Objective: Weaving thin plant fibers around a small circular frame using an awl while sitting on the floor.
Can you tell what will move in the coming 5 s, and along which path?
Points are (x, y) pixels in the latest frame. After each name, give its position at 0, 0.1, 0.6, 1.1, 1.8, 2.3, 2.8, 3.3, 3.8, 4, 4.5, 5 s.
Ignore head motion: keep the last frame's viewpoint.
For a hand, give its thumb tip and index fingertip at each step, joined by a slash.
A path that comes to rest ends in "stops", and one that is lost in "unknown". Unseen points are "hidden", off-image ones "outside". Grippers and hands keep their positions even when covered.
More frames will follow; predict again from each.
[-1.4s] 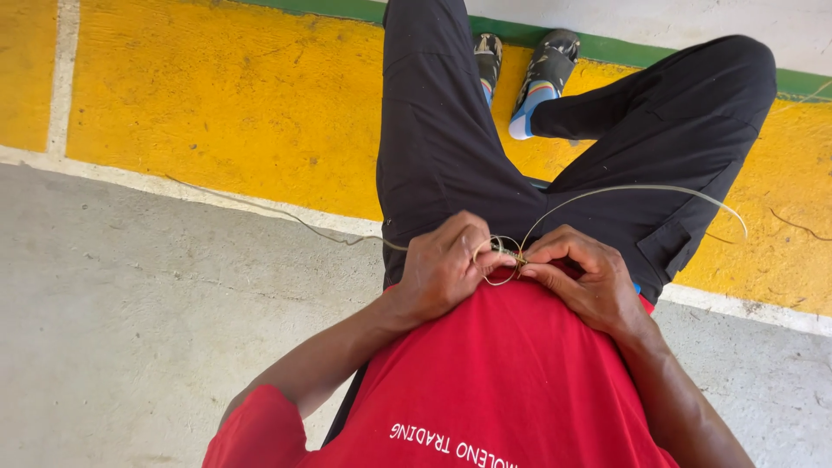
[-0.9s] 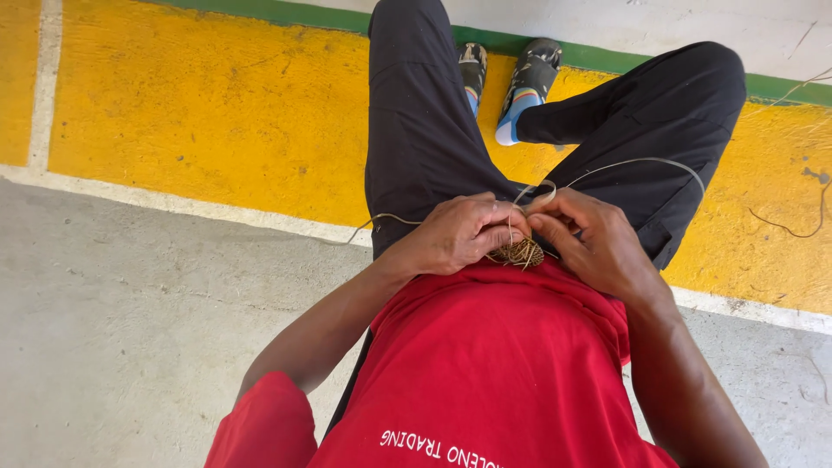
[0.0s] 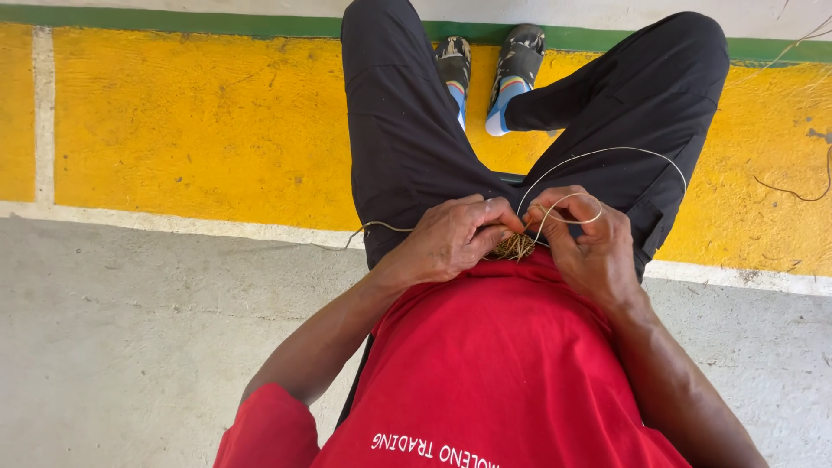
small round woven fiber disc: (512, 244) (513, 246) (510, 254) (506, 242) (505, 246) (507, 249) (506, 249) (509, 241) (513, 245) (523, 245) (481, 243) (479, 247)
long pale plant fiber strand: (605, 149) (602, 153) (556, 197) (547, 138) (503, 153) (528, 134) (583, 127) (497, 116) (533, 165) (544, 154) (512, 168) (484, 181)
left hand: (509, 234)/(517, 228) (510, 236)/(522, 221) (506, 245)/(524, 237) (506, 234)/(523, 227) (505, 230)/(519, 224) (505, 231)/(513, 219) (507, 230)/(511, 222) (512, 222)/(512, 219) (521, 232)/(517, 228) (523, 234)/(522, 231) (483, 224)/(491, 219) (488, 226)/(489, 226)
right hand: (541, 213)/(542, 209) (538, 224)/(541, 217) (525, 176)/(543, 192) (527, 187)/(539, 203) (491, 87)/(517, 110) (534, 35)/(546, 69) (528, 206)/(522, 226) (532, 202)/(526, 216) (534, 203)/(541, 204) (543, 198)/(547, 199) (514, 232)/(510, 228) (509, 216)/(499, 219)

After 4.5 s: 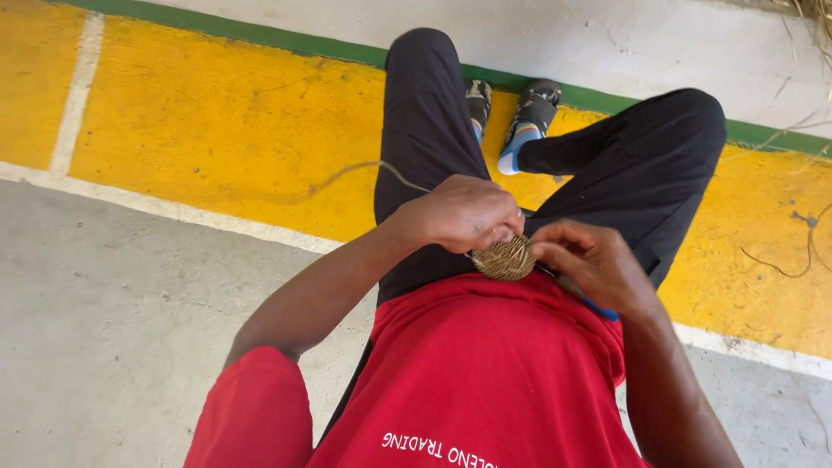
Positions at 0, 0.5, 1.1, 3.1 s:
small round woven fiber disc: (503, 256) (501, 259) (504, 261) (498, 228)
long pale plant fiber strand: (546, 190) (515, 198) (569, 186) hidden
left hand: (509, 238)/(516, 235) (514, 240)/(513, 241) (519, 246)/(517, 246) (503, 205)/(512, 201)
right hand: (537, 251)/(533, 247) (534, 235)/(523, 236) (539, 234)/(541, 232) unknown

